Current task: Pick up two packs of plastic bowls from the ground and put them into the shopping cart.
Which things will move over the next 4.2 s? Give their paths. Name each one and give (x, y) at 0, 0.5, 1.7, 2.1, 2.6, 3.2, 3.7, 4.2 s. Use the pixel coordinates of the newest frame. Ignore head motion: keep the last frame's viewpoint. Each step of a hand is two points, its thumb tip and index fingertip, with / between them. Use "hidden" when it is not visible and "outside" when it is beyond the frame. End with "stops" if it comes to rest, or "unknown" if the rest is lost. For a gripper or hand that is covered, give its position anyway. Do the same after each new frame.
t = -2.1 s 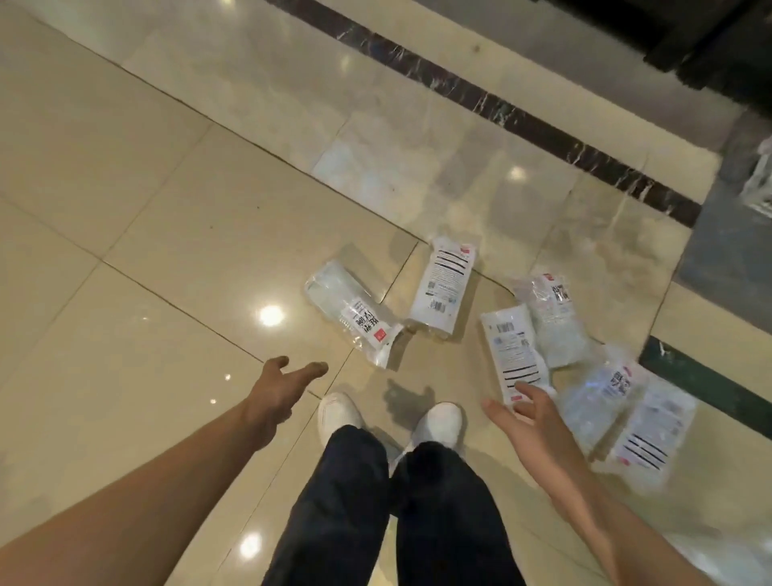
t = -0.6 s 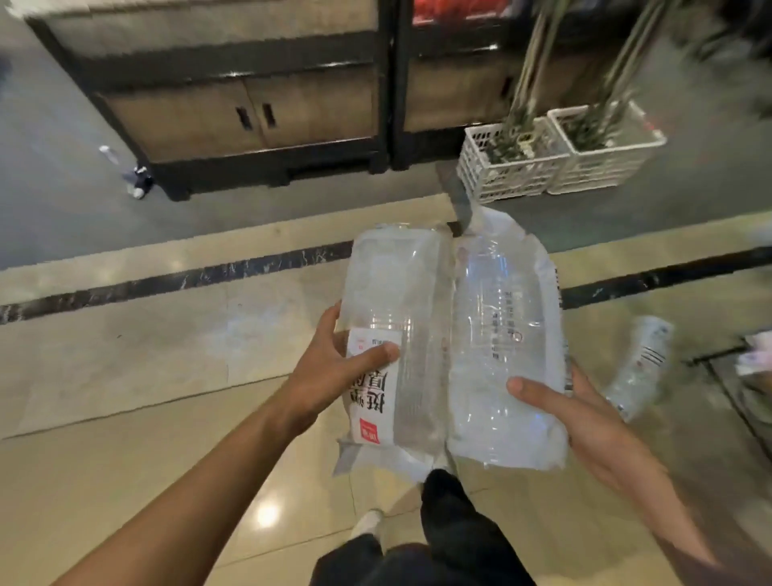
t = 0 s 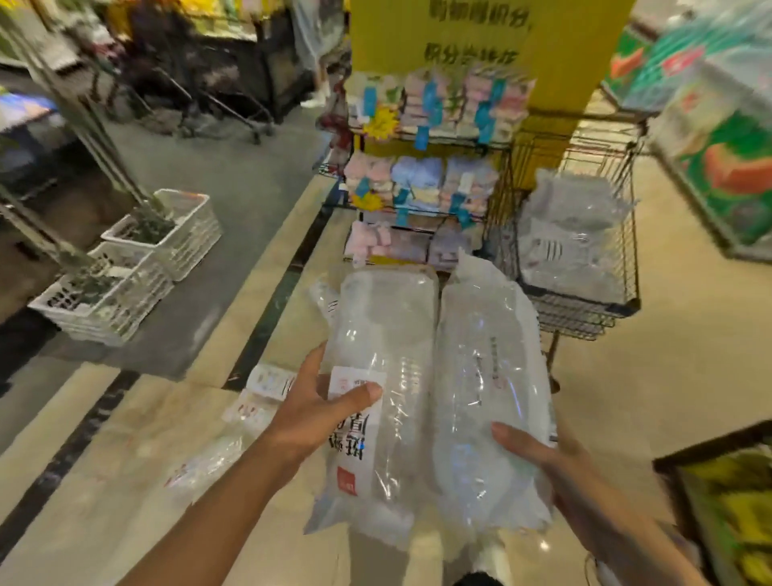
clear pack of plastic bowls: (379, 393) (672, 289) (640, 212) (634, 216) (586, 219) stops
clear pack of plastic bowls: (492, 393) (754, 309) (616, 215) (603, 214) (587, 220) stops
left hand: (379, 387)/(346, 340) (651, 299)/(615, 270) (624, 218)/(593, 232) (628, 218)/(582, 242) (624, 252)/(594, 266) (565, 372)/(552, 376) (424, 454)/(412, 471) (246, 424)/(235, 462)
right hand: (495, 447)/(500, 396) outside/(755, 324) (648, 206)/(618, 203) (637, 196)/(602, 192) (629, 214)/(622, 210) (559, 289)/(557, 290) (401, 331)/(385, 325) (263, 369)/(262, 360)

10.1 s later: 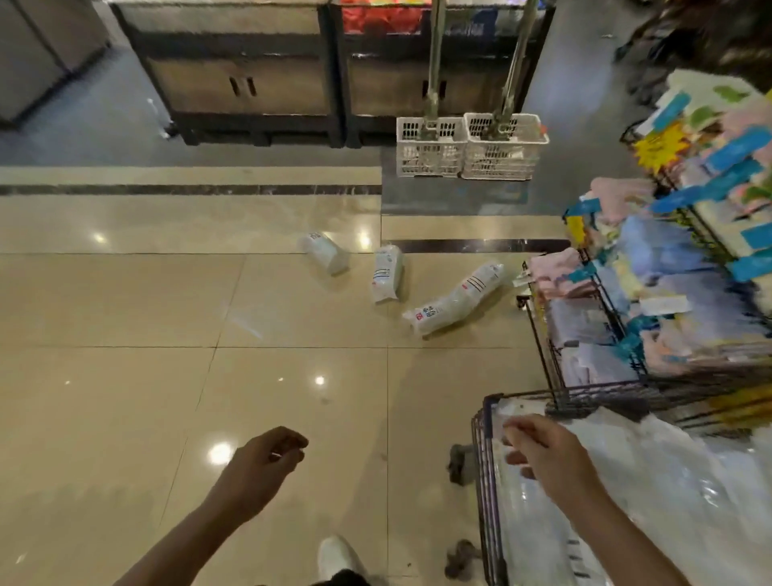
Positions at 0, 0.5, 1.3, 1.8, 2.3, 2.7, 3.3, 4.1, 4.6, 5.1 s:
clear pack of plastic bowls: (386, 274) (386, 274) (386, 274) (383, 273) (392, 256) (438, 169) (463, 163) (480, 433) (638, 485) (651, 522)
clear pack of plastic bowls: (437, 314) (437, 314) (437, 314) (439, 316) (439, 298) (470, 200) (452, 216) (465, 566) outside outside
left hand: (294, 461)/(307, 453) (318, 325)/(322, 322) (387, 219)/(382, 219) (405, 269)/(384, 252) (406, 250)/(396, 233) (452, 137)/(466, 135) (465, 101)/(505, 115) (511, 395)/(578, 395) (734, 467)/(729, 420) outside/(664, 430)
right hand: (511, 432)/(502, 433) (467, 322)/(463, 322) (450, 248)/(447, 247) (433, 294)/(454, 316) (436, 274)/(452, 292) (469, 160)/(493, 175) (448, 138)/(483, 177) (467, 465)/(528, 585) outside outside

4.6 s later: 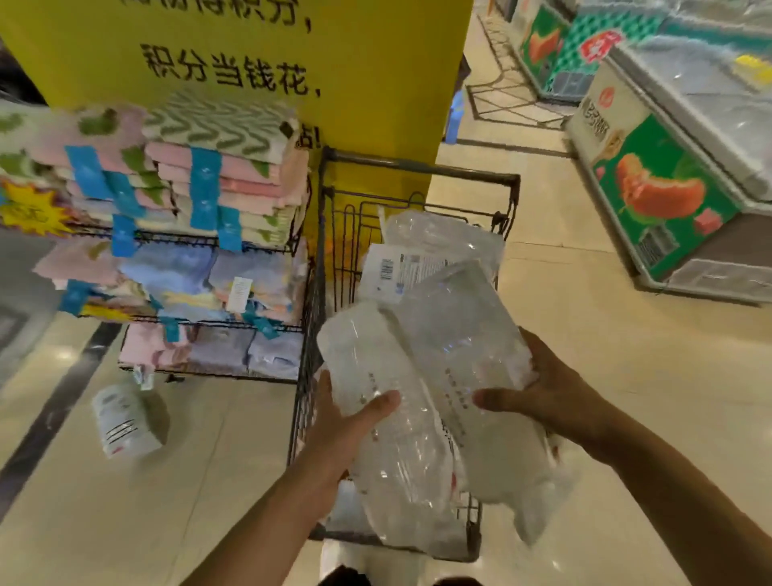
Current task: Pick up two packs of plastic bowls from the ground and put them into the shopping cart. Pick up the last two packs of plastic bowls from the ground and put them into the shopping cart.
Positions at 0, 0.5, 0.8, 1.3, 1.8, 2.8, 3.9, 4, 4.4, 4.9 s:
clear pack of plastic bowls: (388, 423) (413, 411) (422, 406) (405, 415) stops
clear pack of plastic bowls: (480, 381) (443, 321) (442, 328) (416, 352) stops
clear pack of plastic bowls: outside outside outside outside outside outside outside outside (29, 493) (29, 475)
clear pack of plastic bowls: (125, 422) (125, 422) (125, 422) (125, 422) (125, 422) (125, 422) (125, 422) (125, 422) (125, 422) (98, 438)
left hand: (398, 399)/(358, 361) (439, 361)/(353, 397) (458, 358)/(372, 408) (440, 449)/(386, 470) outside outside outside outside (40, 491)/outside (37, 476)/outside
right hand: (475, 401)/(492, 328) (456, 334)/(430, 277) (456, 334)/(433, 289) (449, 342)/(424, 312) outside outside outside outside (81, 456)/(102, 422) (71, 464)/(108, 433)

